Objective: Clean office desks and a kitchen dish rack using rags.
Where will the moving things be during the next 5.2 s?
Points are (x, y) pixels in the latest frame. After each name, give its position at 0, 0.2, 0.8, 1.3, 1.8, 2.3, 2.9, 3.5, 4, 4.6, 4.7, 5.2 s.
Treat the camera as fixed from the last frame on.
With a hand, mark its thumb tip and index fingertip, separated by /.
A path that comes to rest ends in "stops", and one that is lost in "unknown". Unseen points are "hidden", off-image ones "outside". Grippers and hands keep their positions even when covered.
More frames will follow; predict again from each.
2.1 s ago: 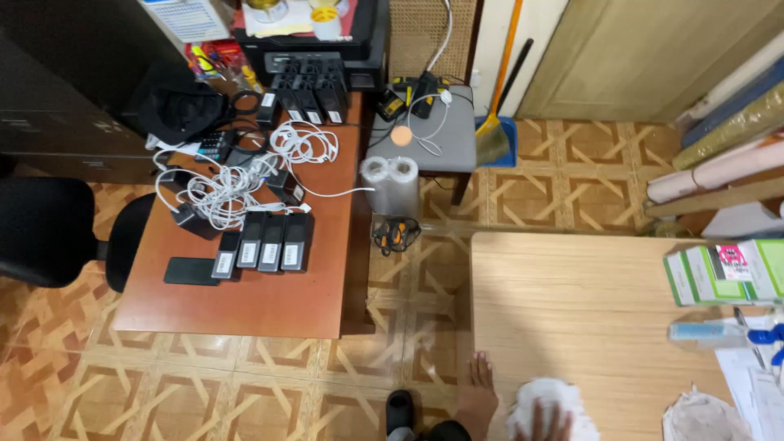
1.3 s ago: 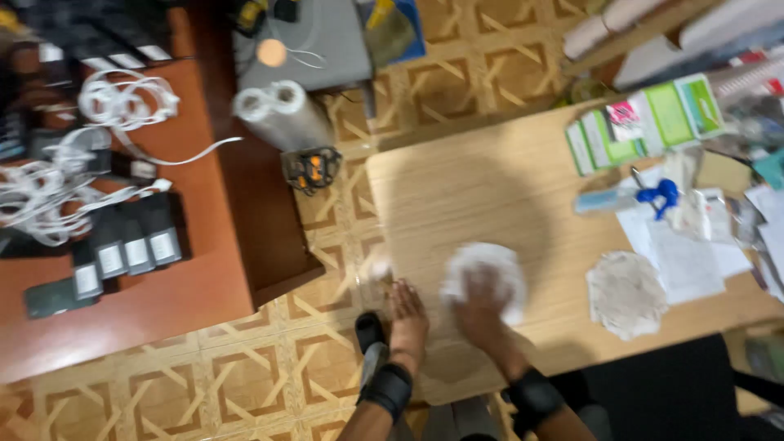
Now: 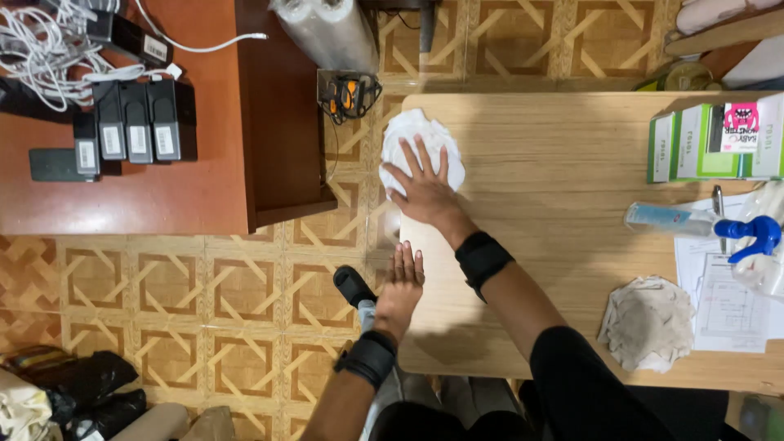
white round rag: (421, 154) (436, 197) (550, 347) (504, 362) (505, 350) (485, 364) (532, 377) (532, 377) (532, 377) (557, 309) (543, 297) (573, 346)
beige round rag: (647, 323) (647, 323) (647, 323) (647, 323) (647, 323) (647, 323) (644, 337) (593, 350) (520, 339) (380, 324) (385, 321) (402, 306)
left hand: (410, 278)/(415, 250) (406, 285)/(415, 251) (409, 325)/(424, 256) (404, 310)/(414, 261) (310, 337)/(317, 317) (280, 391)/(275, 389) (427, 346)/(441, 339) (475, 344)/(501, 317) (503, 361)/(501, 330) (370, 329)/(359, 313) (375, 327)/(365, 309) (395, 297)/(382, 279)
right hand: (391, 191)/(390, 158) (405, 226)/(402, 193) (494, 359)/(499, 326) (464, 375)/(469, 339) (494, 356)/(490, 325) (501, 342)/(497, 321) (607, 357)/(626, 339) (592, 377)/(594, 366) (548, 349)/(546, 330) (523, 312)/(547, 286) (509, 310)/(531, 282) (531, 347)/(554, 318)

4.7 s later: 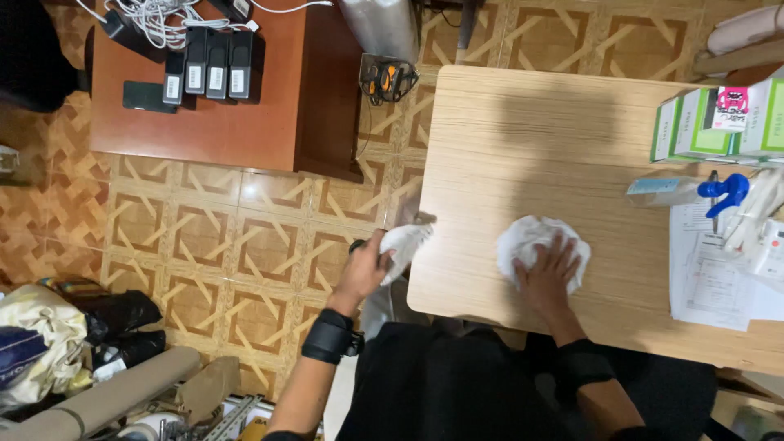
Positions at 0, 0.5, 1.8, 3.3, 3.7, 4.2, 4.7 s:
white round rag: (543, 254) (565, 300) (210, 144) (48, 98) (36, 53) (60, 13) (66, 2)
beige round rag: (403, 249) (420, 233) (87, 244) hidden hidden hidden hidden
black smartphone: (147, 97) (147, 97) (147, 97) (147, 97) (150, 82) stops
left hand: (393, 255)/(387, 240) (415, 227)/(405, 215) (86, 241)/(83, 241) (88, 139)/(92, 142) (91, 144)/(89, 145) stops
right hand: (512, 271)/(534, 249) (527, 307)/(552, 283) (230, 163)/(224, 138) (71, 134)/(67, 108) (67, 83)/(68, 60) (85, 32)/(96, 8) (83, 26)/outside

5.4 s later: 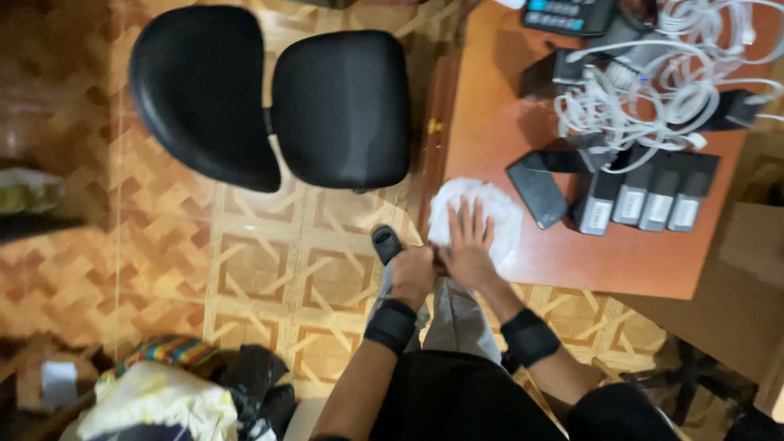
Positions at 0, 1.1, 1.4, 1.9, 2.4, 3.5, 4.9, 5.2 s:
white round rag: (475, 220) (708, 267) (736, 185) (756, 88) (759, 74) (697, 298) (168, 223) outside
beige round rag: hidden (414, 313) (419, 307) (427, 309) (431, 310) (432, 309) (167, 421) (72, 396)
left hand: (435, 266)/(427, 265) (435, 265)/(421, 259) (425, 262)/(413, 261) (427, 267)/(421, 269) (429, 264)/(420, 270) (428, 258)/(419, 258) outside (51, 420)/(47, 418)
right hand: (437, 247)/(452, 207) (684, 263)/(701, 241) (715, 203)/(728, 177) (730, 110)/(745, 79) (734, 97)/(746, 66) (655, 303)/(673, 278) (160, 185)/(157, 187) outside

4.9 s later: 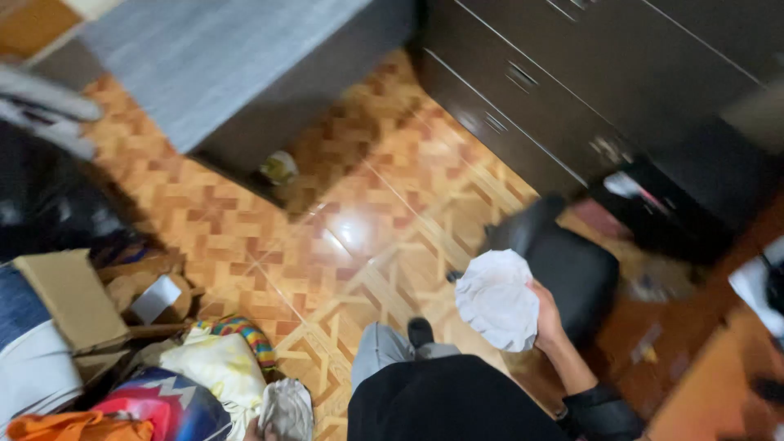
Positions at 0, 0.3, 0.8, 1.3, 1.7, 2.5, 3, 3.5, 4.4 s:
white round rag: (499, 299) (428, 180) (365, 12) (289, 25) (179, 97) outside outside outside outside
beige round rag: (287, 410) (261, 336) (167, 176) (168, 173) (170, 179) (190, 122) (232, 92) (198, 118) (187, 101)
left hand: (265, 430)/(253, 417) (239, 343)/(232, 339) (185, 145)/(159, 146) (201, 141)/(166, 130) (201, 143)/(184, 143) (204, 105)/(199, 112) (222, 85)/(213, 92) (199, 121)/(189, 133) (204, 93)/(181, 99)
right hand: (527, 281)/(508, 275) (459, 170)/(439, 163) outside (289, 19)/(285, 8) (174, 117)/(155, 107) outside outside outside outside

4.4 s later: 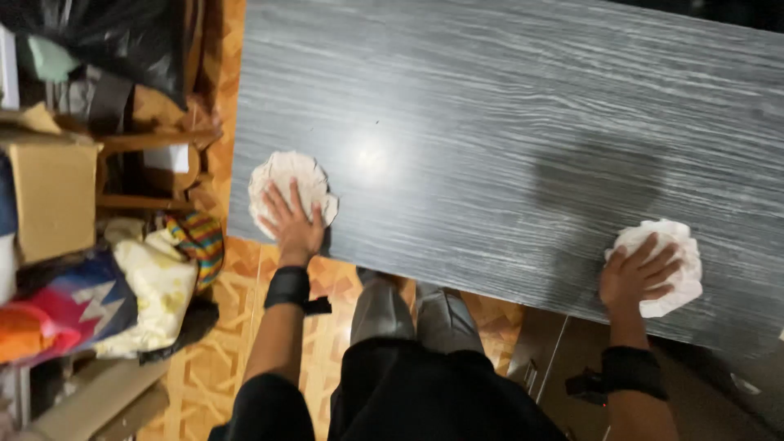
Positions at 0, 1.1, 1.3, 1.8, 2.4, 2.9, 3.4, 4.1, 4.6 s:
white round rag: (655, 266) (349, 140) (344, 174) (328, 90) (344, 52) outside (382, 54) (462, 145) (520, 137)
beige round rag: (292, 194) (273, 173) (267, 186) (254, 99) (271, 45) outside (306, 35) (333, 131) (376, 137)
left hand: (318, 202)/(291, 177) (304, 192)/(285, 158) (294, 206)/(282, 168) (289, 125)/(271, 83) (300, 78)/(290, 32) (317, 3)/outside (335, 80)/(330, 25) (355, 161)/(350, 123) (403, 166)/(395, 128)
right hand: (622, 245)/(658, 235) (321, 170)/(318, 141) (316, 204)/(320, 182) (301, 121)/(305, 96) (310, 80)/(316, 50) (322, 2)/outside (342, 76)/(348, 42) (424, 155)/(439, 125) (479, 158)/(498, 131)

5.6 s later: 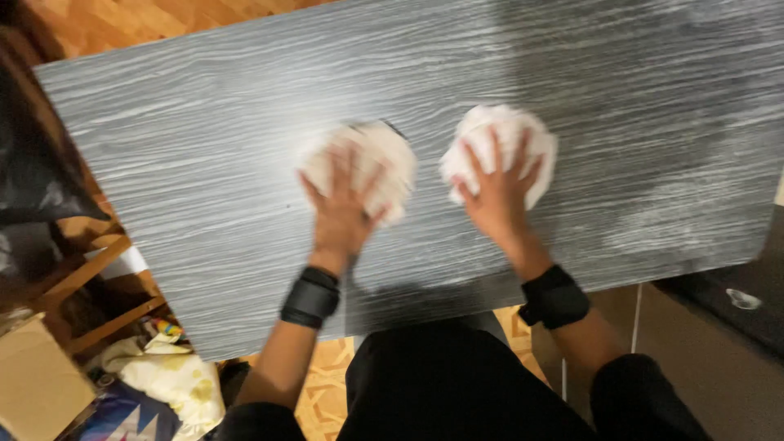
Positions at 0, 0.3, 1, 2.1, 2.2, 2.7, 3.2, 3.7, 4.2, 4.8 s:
white round rag: (500, 158) (525, 194) (491, 132) outside outside (606, 30) outside (669, 40) (607, 173) (666, 222)
beige round rag: (358, 172) (309, 85) (353, 107) (396, 88) (397, 83) (470, 45) (499, 116) (522, 45) (551, 70) (565, 162)
left hand: (388, 210)/(383, 163) (365, 117)/(333, 62) (401, 143)/(380, 88) (432, 133)/(428, 66) (433, 127)/(428, 60) (500, 98)/(507, 27) (517, 163)/(540, 106) (544, 104)/(563, 33) (559, 130)/(592, 64) (563, 213)/(603, 168)
right hand: (458, 177)/(468, 140) (484, 223)/(484, 190) (452, 167)/(449, 128) (519, 15)/outside (512, 31)/outside (552, 61)/(570, 15) outside (608, 58)/(641, 11) (559, 187)/(575, 155) (633, 203)/(670, 191)

